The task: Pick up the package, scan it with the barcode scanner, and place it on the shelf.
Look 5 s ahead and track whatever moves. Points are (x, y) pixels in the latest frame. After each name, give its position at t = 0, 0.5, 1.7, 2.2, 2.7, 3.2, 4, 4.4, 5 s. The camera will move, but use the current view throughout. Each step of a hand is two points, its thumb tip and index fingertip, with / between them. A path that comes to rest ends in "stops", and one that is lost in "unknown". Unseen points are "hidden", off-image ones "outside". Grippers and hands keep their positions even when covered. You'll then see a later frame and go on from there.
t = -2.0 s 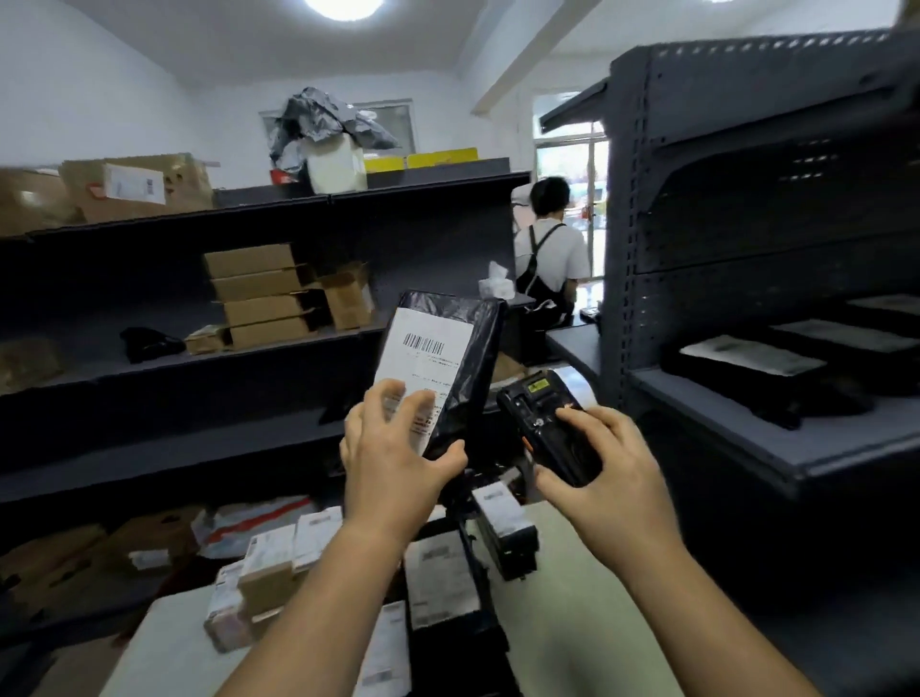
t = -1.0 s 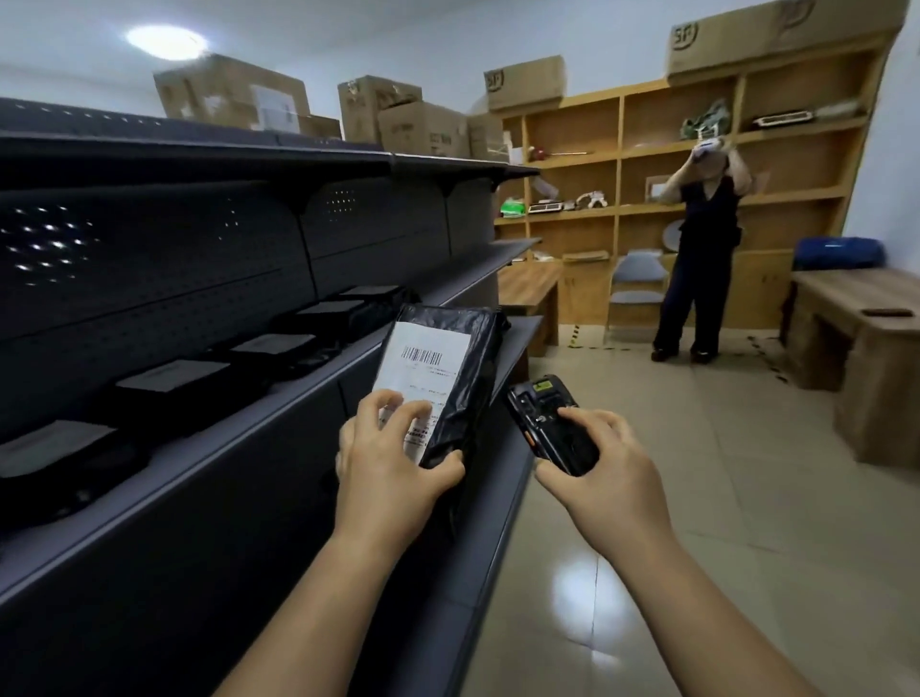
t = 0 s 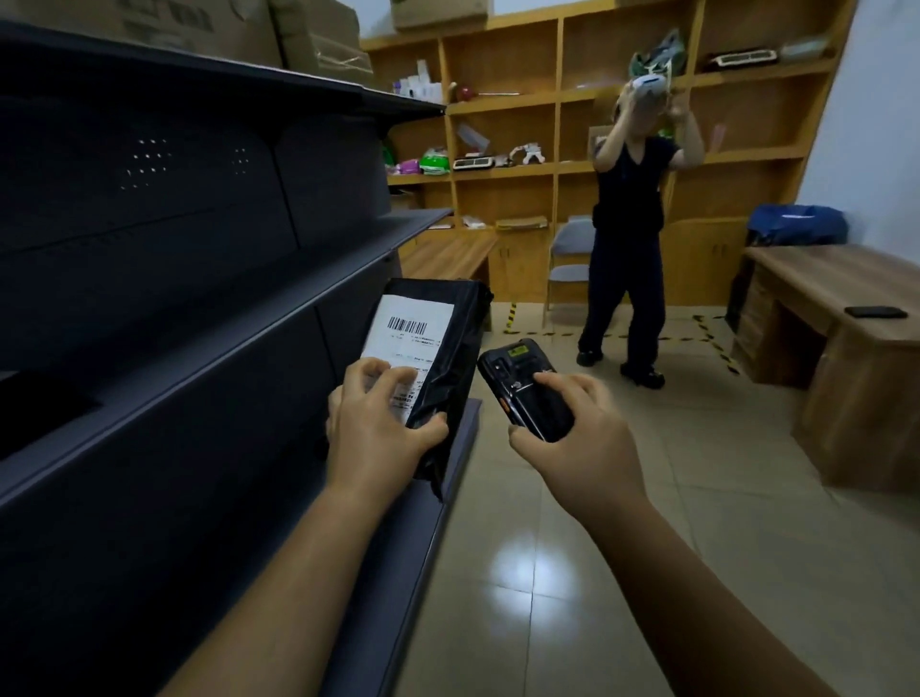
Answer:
black handheld barcode scanner: (526, 389) (343, 289) (260, 275) (260, 276) (267, 290) (118, 590) hidden hidden hidden
black package with white label: (423, 366) (235, 265) (167, 310) (123, 320) (124, 331) (124, 331) hidden hidden hidden
left hand: (446, 414)/(418, 376) (271, 294)/(239, 273) (223, 293)/(163, 308) (177, 313)/(125, 316) (222, 315)/(168, 305) outside unknown
right hand: (513, 430)/(537, 373) (344, 318)/(343, 282) (269, 299)/(257, 268) (271, 298)/(257, 272) (280, 313)/(261, 284) (176, 633)/(99, 582) unknown

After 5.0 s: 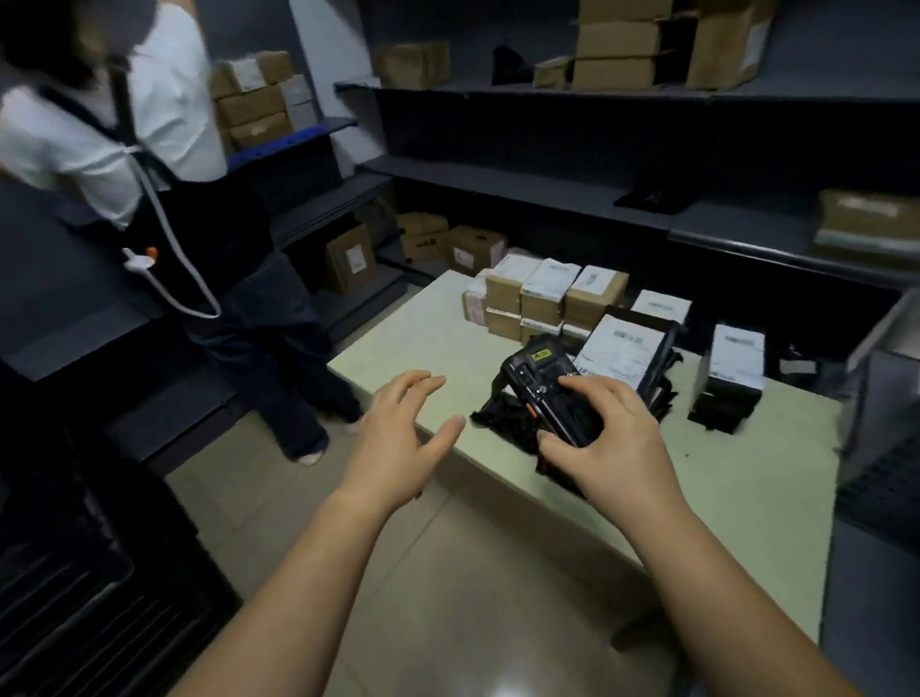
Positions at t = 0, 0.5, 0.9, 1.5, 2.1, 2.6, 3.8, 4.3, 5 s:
black handheld barcode scanner: (551, 391) (624, 344) (618, 331) (631, 336) (618, 251) (673, 134) (668, 124) (705, 115) (770, 197)
crinkled black package with white label: (506, 408) (506, 408) (540, 382) (534, 379) (533, 266) (571, 122) (593, 106) (633, 98) (651, 139)
left hand: (458, 415)/(444, 380) (535, 369)/(536, 355) (556, 398)/(542, 379) (545, 395)/(535, 370) (539, 286)/(531, 255) (585, 166)/(569, 125) (609, 150)/(594, 110) (644, 149)/(631, 107) (658, 197)/(658, 145)
right hand: (542, 438)/(557, 381) (600, 368)/(633, 338) (596, 355)/(626, 324) (609, 360)/(638, 329) (596, 281)/(627, 241) (642, 171)/(688, 113) (650, 154)/(679, 116) (687, 152)/(715, 113) (701, 241)/(787, 187)

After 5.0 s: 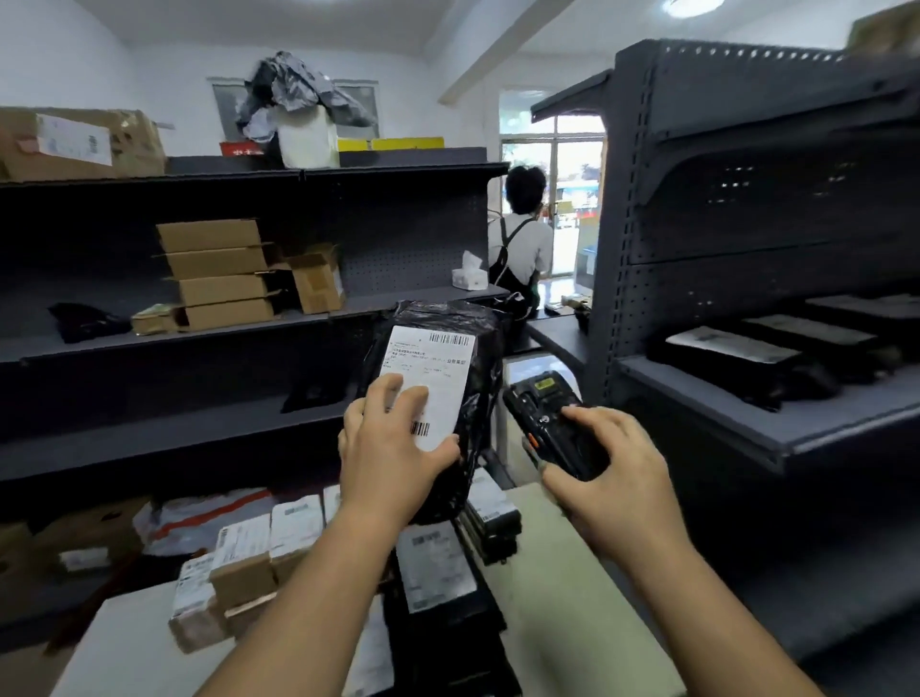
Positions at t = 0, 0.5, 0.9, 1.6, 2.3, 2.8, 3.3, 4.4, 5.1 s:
black handheld barcode scanner: (555, 424) outside hidden outside outside outside outside outside outside
crinkled black package with white label: (428, 400) outside outside outside outside outside outside outside outside
left hand: (457, 438)/(428, 399) outside outside outside outside outside outside outside outside
right hand: (542, 469)/(552, 412) outside unknown

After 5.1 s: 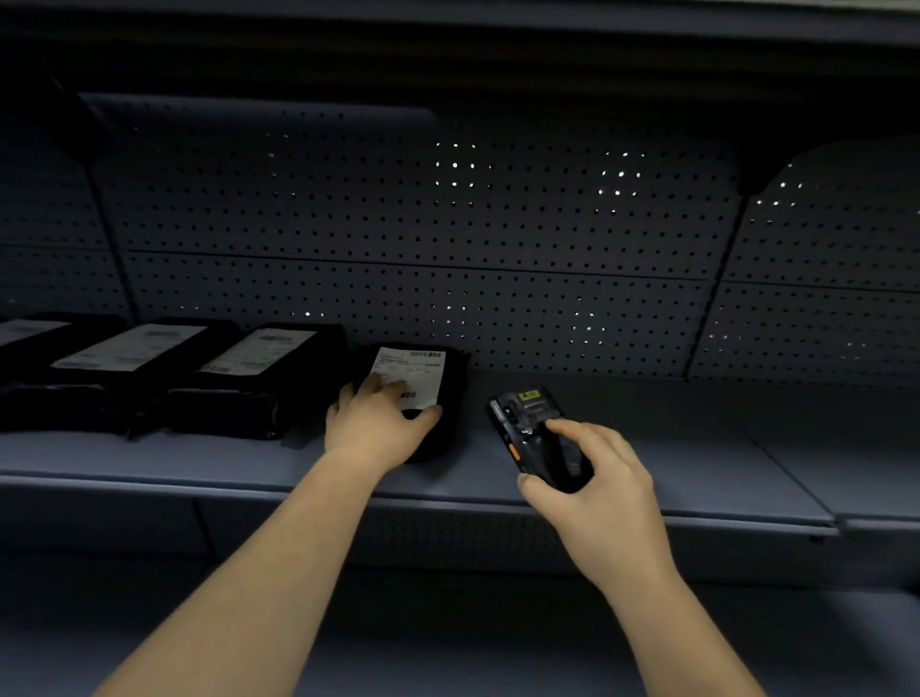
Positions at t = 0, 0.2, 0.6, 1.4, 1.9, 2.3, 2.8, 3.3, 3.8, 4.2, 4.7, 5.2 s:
black handheld barcode scanner: (539, 438) (501, 456) outside hidden hidden outside outside outside outside outside outside outside
left hand: (437, 404)/(407, 377) (389, 421)/(362, 375) outside unknown
right hand: (524, 482)/(543, 422) (482, 504)/(503, 440) outside unknown

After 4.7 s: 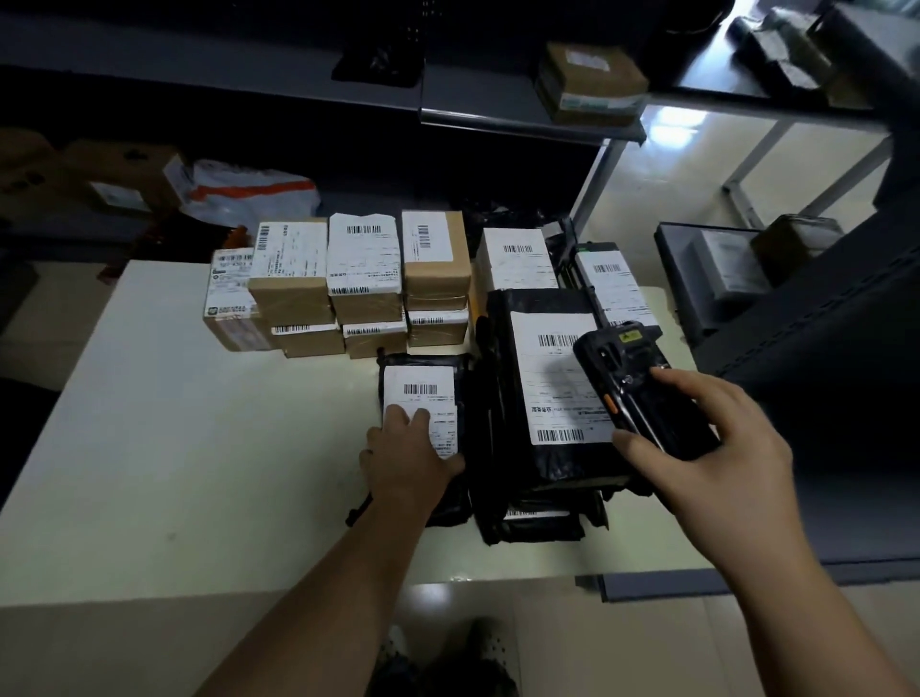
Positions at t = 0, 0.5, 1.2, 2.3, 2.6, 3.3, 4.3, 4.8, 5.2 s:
black handheld barcode scanner: (645, 391) (646, 396) (790, 248) hidden hidden outside hidden hidden hidden
flat black package with white label: (421, 431) (387, 429) (369, 201) outside outside outside hidden hidden hidden
left hand: (464, 455)/(423, 423) (438, 467)/(397, 425) (437, 316)/(391, 232) outside outside (599, 4)/outside unknown
right hand: (619, 441)/(648, 374) (621, 443)/(646, 375) (736, 338)/(795, 213) outside unknown

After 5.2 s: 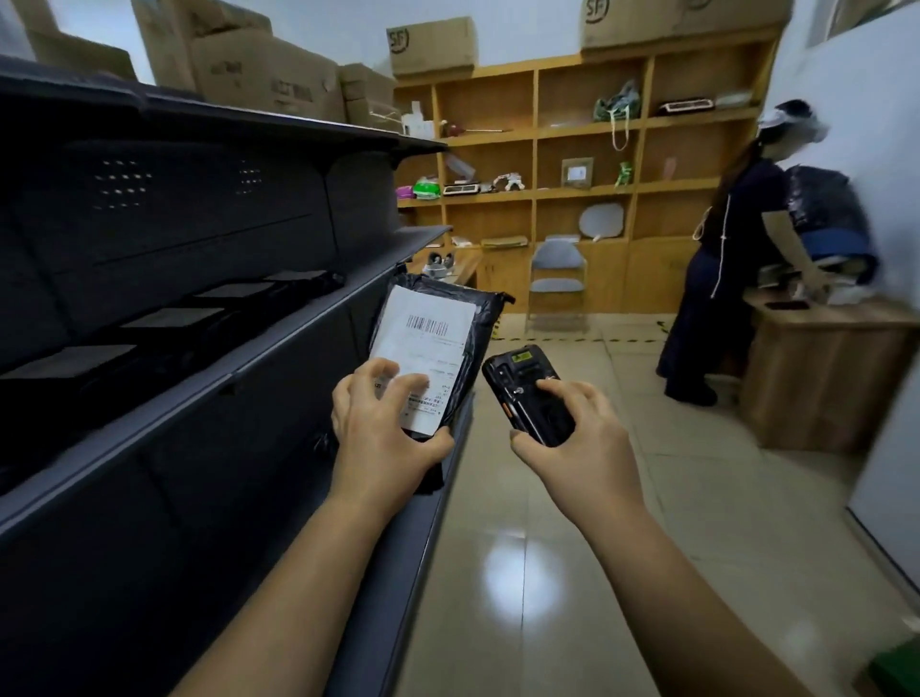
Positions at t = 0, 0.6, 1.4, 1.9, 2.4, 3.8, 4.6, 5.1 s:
black handheld barcode scanner: (529, 395) (532, 283) (466, 238) (416, 236) (396, 233) (403, 241) (364, 458) hidden
flat black package with white label: (425, 362) (474, 273) (439, 225) (397, 223) (374, 238) (392, 224) hidden hidden
left hand: (444, 432)/(426, 390) (487, 308)/(473, 290) (448, 248)/(434, 238) (399, 244)/(386, 236) (375, 247)/(354, 246) (403, 251)/(382, 246) (437, 479)/(410, 515) unknown
right hand: (518, 435)/(537, 381) (528, 302)/(536, 276) (468, 251)/(467, 235) (421, 248)/(414, 233) (402, 243)/(394, 230) (411, 253)/(400, 239) (399, 467)/(353, 459) unknown

